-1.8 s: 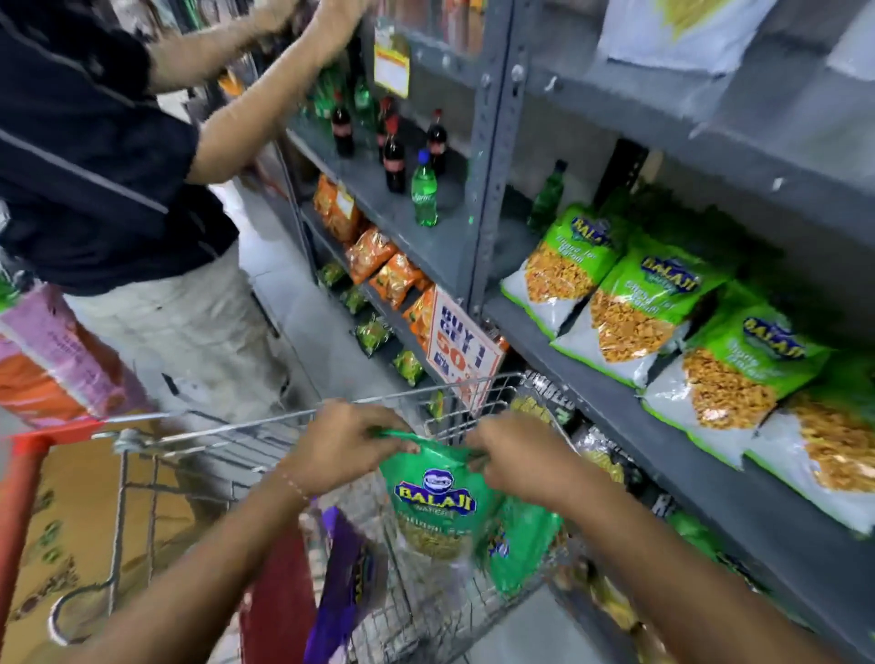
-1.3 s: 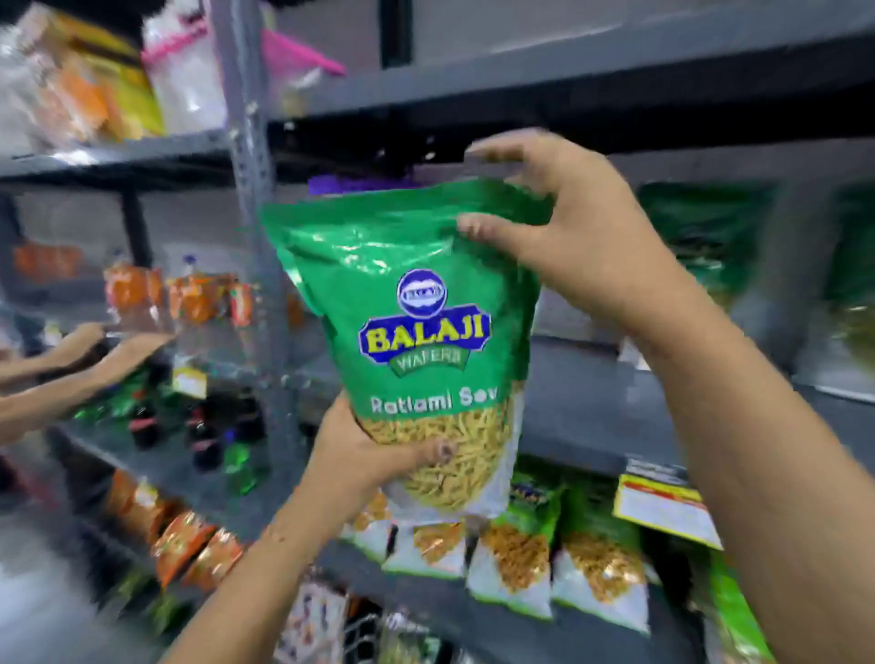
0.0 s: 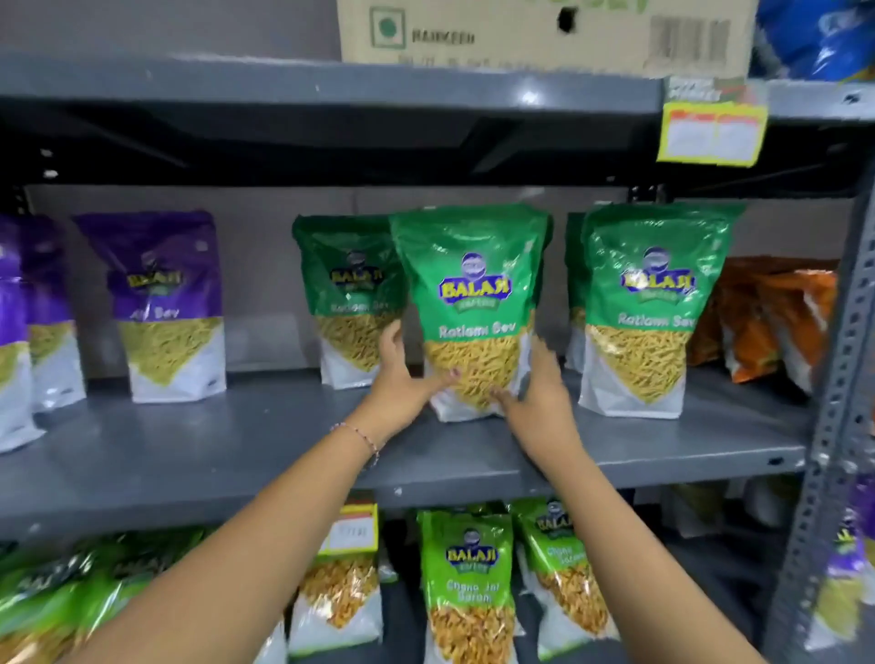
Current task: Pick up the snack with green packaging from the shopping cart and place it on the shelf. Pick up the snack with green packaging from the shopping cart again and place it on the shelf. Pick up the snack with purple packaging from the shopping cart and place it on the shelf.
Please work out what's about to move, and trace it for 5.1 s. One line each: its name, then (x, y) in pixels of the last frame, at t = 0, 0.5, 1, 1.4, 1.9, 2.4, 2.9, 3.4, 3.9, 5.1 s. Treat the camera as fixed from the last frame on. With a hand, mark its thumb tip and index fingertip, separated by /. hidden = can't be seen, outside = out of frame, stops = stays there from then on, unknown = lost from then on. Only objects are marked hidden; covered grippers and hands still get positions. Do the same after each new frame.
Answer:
green Balaji Ratlami Sev pouch: outside outside outside outside outside (225, 338) (310, 330) (319, 333) stops
left hand: (459, 373)/(403, 326) outside outside outside outside (230, 421)/(204, 363) (311, 391)/(301, 360) (212, 418)/(192, 375) outside outside
right hand: (488, 391)/(531, 339) outside outside outside outside (238, 474)/(285, 395) (319, 420)/(354, 379) (237, 431)/(281, 356) outside outside

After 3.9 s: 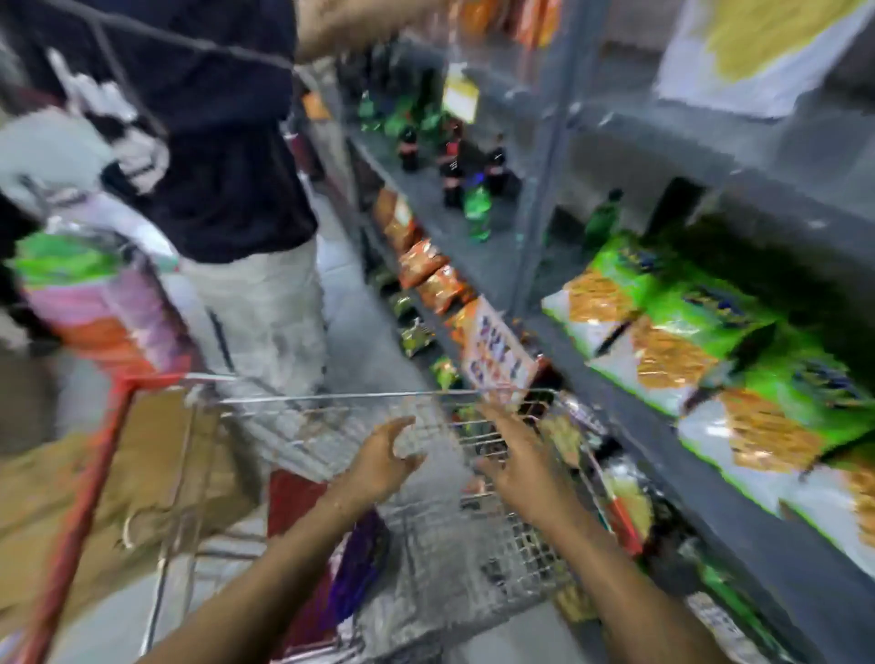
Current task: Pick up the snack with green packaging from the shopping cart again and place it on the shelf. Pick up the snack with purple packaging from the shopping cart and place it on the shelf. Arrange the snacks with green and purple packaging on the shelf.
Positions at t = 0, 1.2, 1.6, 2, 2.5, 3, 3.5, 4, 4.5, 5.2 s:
purple Balaji Aloo Sev pouch: (357, 564) (501, 341) outside outside outside outside outside stops
left hand: (426, 464)/(417, 426) (466, 266)/(479, 266) outside outside outside outside unknown
right hand: (475, 463)/(477, 409) (585, 285)/(585, 294) unknown

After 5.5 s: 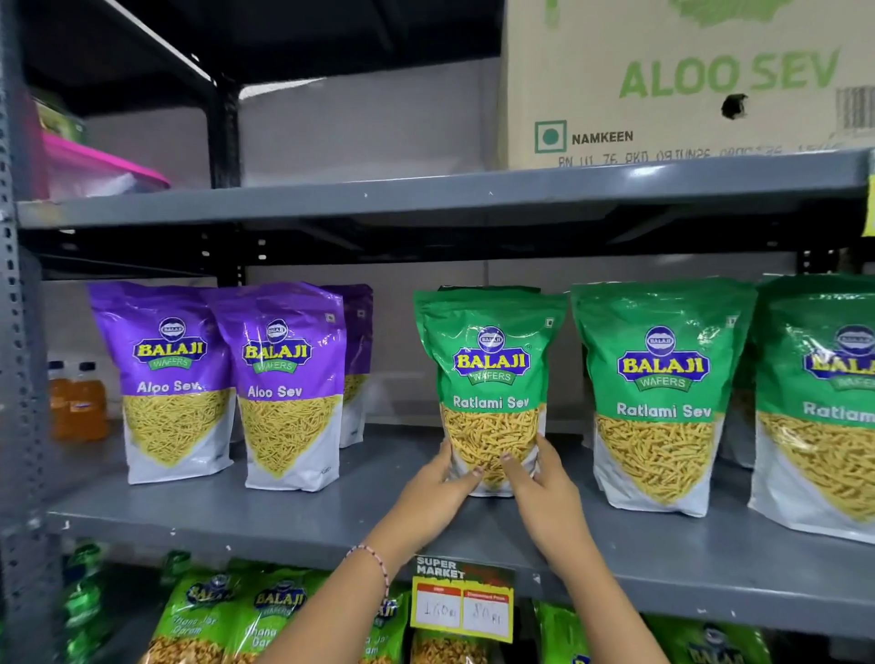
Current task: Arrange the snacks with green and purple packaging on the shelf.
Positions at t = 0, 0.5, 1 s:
left hand: (489, 468)/(472, 426) (257, 441)/(222, 412) (292, 456)/(260, 425)
right hand: (504, 457)/(522, 431) (334, 467)/(348, 436) (284, 461)/(318, 423)

